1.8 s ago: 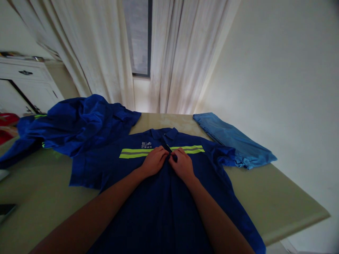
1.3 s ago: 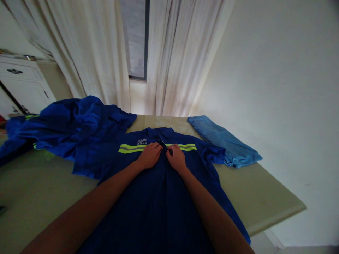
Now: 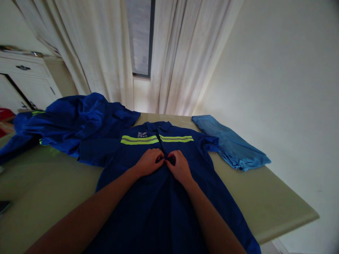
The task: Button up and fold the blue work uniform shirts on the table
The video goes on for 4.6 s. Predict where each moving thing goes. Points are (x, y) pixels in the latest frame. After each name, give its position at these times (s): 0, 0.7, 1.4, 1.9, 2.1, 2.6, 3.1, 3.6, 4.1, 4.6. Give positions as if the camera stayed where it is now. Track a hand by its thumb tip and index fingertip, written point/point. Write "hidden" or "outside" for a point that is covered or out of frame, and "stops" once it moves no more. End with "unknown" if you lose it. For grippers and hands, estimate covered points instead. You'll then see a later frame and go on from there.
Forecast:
left hand: (163, 161)/(163, 160) (163, 160)/(165, 157) (162, 160)/(165, 159) (160, 155)/(162, 154) (157, 147)/(160, 149) (166, 163)/(168, 164) (165, 164)/(166, 167) (164, 168)/(168, 167) (162, 166)/(166, 166) (163, 164)/(166, 164)
right hand: (169, 160)/(168, 157) (169, 157)/(169, 158) (168, 159)/(167, 158) (167, 164)/(171, 161) (168, 169)/(171, 166) (171, 166)/(170, 166) stops

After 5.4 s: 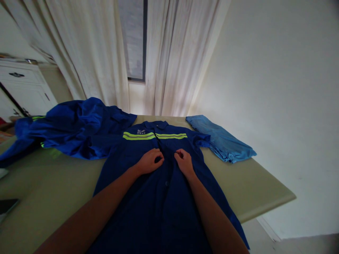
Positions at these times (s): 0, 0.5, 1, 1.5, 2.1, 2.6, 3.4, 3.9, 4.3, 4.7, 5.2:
blue short-sleeved work shirt with reflective stripes: (163, 168) (164, 173) (164, 184) (163, 189) (163, 182) (163, 176) (161, 170) stops
left hand: (163, 159)/(163, 161) (162, 160)/(161, 160) (169, 248)/(172, 227) (170, 243)/(176, 234) (177, 194)/(176, 194) (165, 173)/(161, 161) (157, 149)/(157, 147) (155, 146)/(155, 145) (157, 145)/(157, 146) stops
right hand: (175, 153)/(175, 154) (181, 192)/(178, 186) (199, 187)/(196, 179) (203, 181)/(197, 190) (190, 187)/(184, 174) (164, 159)/(163, 154) (162, 143)/(161, 144) (161, 144)/(160, 142) (160, 145)/(158, 143) (160, 145)/(160, 144) (161, 143)/(158, 144)

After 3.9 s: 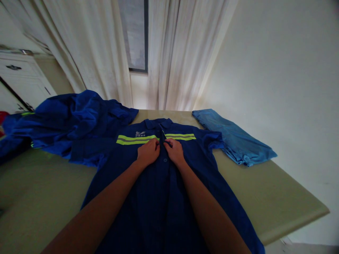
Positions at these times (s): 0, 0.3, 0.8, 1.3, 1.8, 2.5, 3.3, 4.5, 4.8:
right hand: (165, 143)/(163, 141) (163, 144)/(161, 142) (164, 145)/(163, 143) (165, 142)/(162, 143) (164, 144)/(162, 143) (163, 144)/(162, 143) (162, 145)/(162, 142) (165, 154)/(164, 151) (169, 155)/(169, 153)

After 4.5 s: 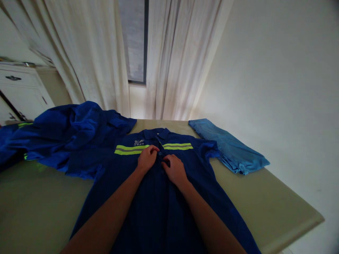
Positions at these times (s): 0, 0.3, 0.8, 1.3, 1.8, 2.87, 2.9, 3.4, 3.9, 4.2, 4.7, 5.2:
left hand: (154, 152)/(158, 152) (154, 152)/(157, 153) (162, 171)/(164, 162) (163, 169)/(163, 171) (163, 170)/(165, 172) (162, 172)/(164, 174) (162, 172)/(164, 174) (163, 169)/(164, 172) (164, 166)/(161, 165) (164, 166)/(161, 162) (159, 163)/(163, 161) (163, 171)/(164, 168)
right hand: (163, 163)/(162, 161) (167, 164)/(167, 163) (167, 171)/(169, 171) (168, 168)/(168, 169) (169, 168)/(167, 169) (168, 171)/(167, 170) (168, 171)/(166, 170) (168, 170)/(166, 170) (166, 170)/(165, 171) (164, 171)/(165, 169) (166, 166)/(167, 165) (177, 176)/(174, 177)

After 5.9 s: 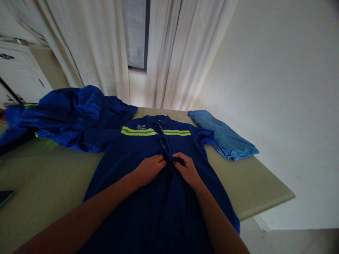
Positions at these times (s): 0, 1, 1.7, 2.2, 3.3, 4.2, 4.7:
left hand: (162, 166)/(164, 168) (166, 166)/(171, 165) (166, 167)/(167, 167) (165, 166)/(166, 167) (164, 165)/(165, 166) stops
right hand: (174, 162)/(170, 158) (173, 162)/(172, 162) (171, 165)/(170, 164) (171, 166)/(169, 165) stops

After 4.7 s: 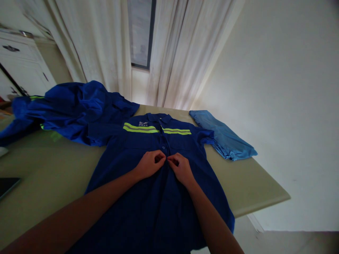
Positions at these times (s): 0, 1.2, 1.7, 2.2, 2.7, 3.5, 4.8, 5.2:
left hand: (166, 160)/(166, 161) (166, 158)/(167, 155) (162, 162)/(167, 158) (162, 163)/(167, 157) (162, 164)/(168, 158) (167, 160)/(166, 156) (165, 160)/(162, 153) (166, 161)/(162, 154)

